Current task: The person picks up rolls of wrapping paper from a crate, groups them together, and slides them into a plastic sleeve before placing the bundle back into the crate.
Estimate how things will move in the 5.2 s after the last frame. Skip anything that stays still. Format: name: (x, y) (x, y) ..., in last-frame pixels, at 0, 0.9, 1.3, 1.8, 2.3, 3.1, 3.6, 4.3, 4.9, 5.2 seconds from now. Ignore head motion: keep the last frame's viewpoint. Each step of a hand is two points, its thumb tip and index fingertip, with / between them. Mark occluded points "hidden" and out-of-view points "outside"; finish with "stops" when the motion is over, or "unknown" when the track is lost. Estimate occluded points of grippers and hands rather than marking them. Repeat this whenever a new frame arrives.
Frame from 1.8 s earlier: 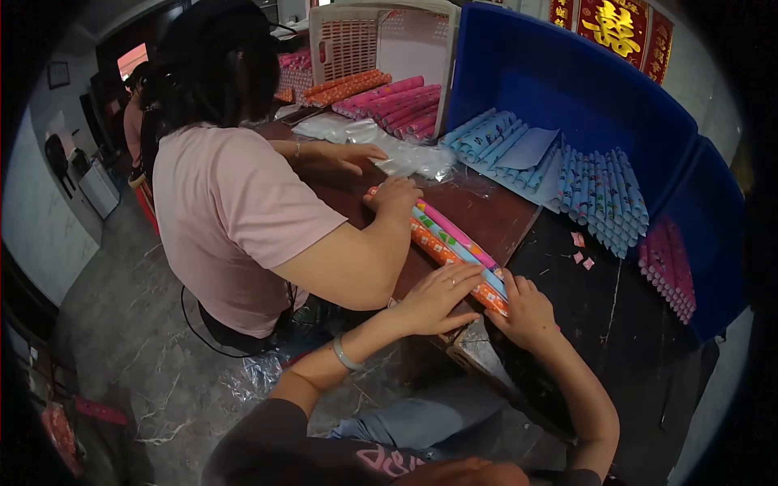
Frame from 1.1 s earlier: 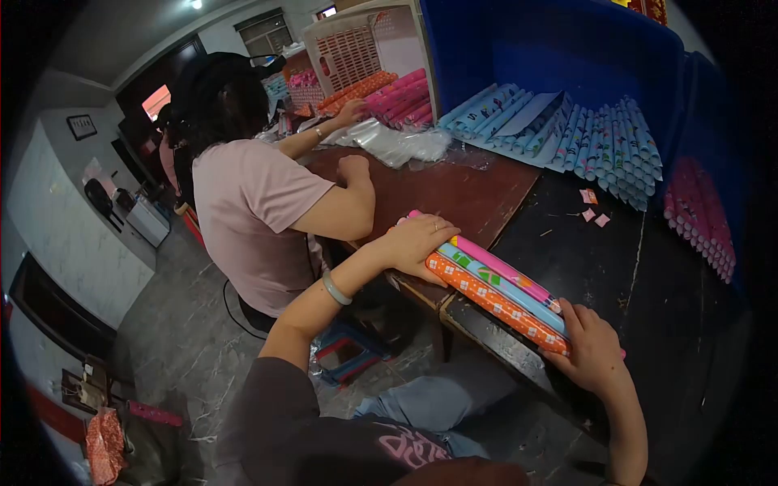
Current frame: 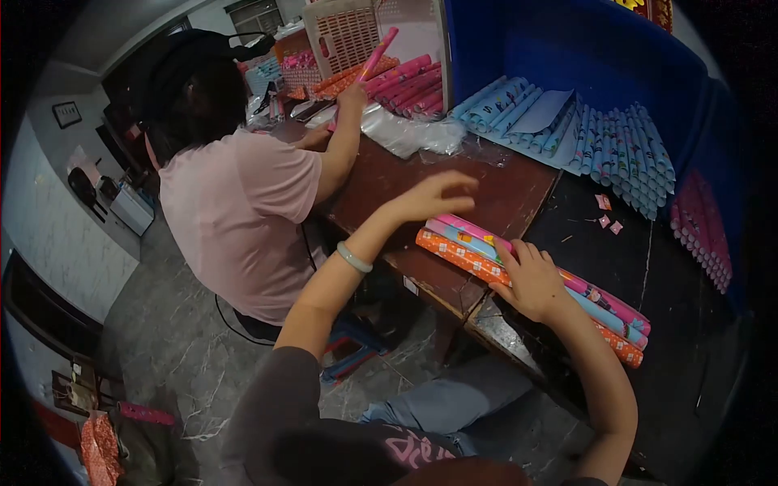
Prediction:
bundle of pink, blue and orange wrapping paper rolls: (536, 283) (571, 314) (567, 315) (564, 311) (559, 314) (520, 279) (523, 281) (522, 287) stops
clear plastic sleeve: hidden (431, 145) (455, 189) (364, 236) stops
left hand: (466, 209)/(469, 177) (441, 174)/(419, 170) (452, 224)/(439, 222) (464, 258)/(462, 223) (511, 323)/(523, 261) (474, 283)/(478, 239) (471, 285)/(478, 239) (467, 284)/(474, 247) (463, 282)/(472, 251) (461, 281)/(473, 247)
right hand: (496, 286)/(498, 241) (529, 314)/(540, 267) (530, 321)/(539, 273) (529, 322)/(539, 273) (524, 322)/(533, 275) (565, 339)/(590, 296) (561, 339)/(588, 299) (562, 343)/(591, 303) (558, 348)/(586, 307) (556, 346)/(585, 306)

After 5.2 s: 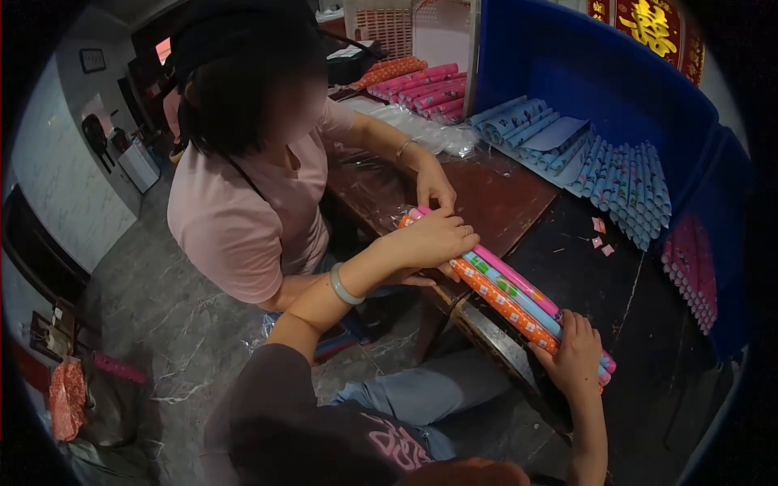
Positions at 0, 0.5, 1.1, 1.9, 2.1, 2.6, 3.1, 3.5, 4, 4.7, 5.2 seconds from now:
bundle of pink, blue and orange wrapping paper rolls: (509, 290) (527, 288) (544, 321) (548, 328) (552, 323) (548, 333) (545, 322) (540, 333) (552, 349) (554, 349) (545, 331)
clear plastic sleeve: (387, 208) (387, 208) (387, 208) (465, 233) (504, 264) (527, 289) (573, 333) (568, 340) (586, 368) (588, 361) (564, 339)
left hand: (453, 272)/(469, 241) (474, 272)/(494, 236) (494, 309)/(515, 272) (507, 318)/(542, 294) (535, 349)/(571, 319) (548, 368)/(576, 327) (567, 388)/(613, 337) (550, 392)/(585, 354) (548, 400)/(597, 357) (528, 377)/(582, 320) (530, 370)/(568, 313)
right hand: (535, 348)/(567, 314) (554, 355)/(586, 320) (565, 380)/(597, 348) (562, 379)/(594, 348) (565, 381)/(597, 348) (642, 430)/(641, 403) (626, 433)/(636, 410) (601, 437)/(620, 412) (625, 485)/(634, 480) (611, 469)/(615, 453) (612, 448)/(609, 445)

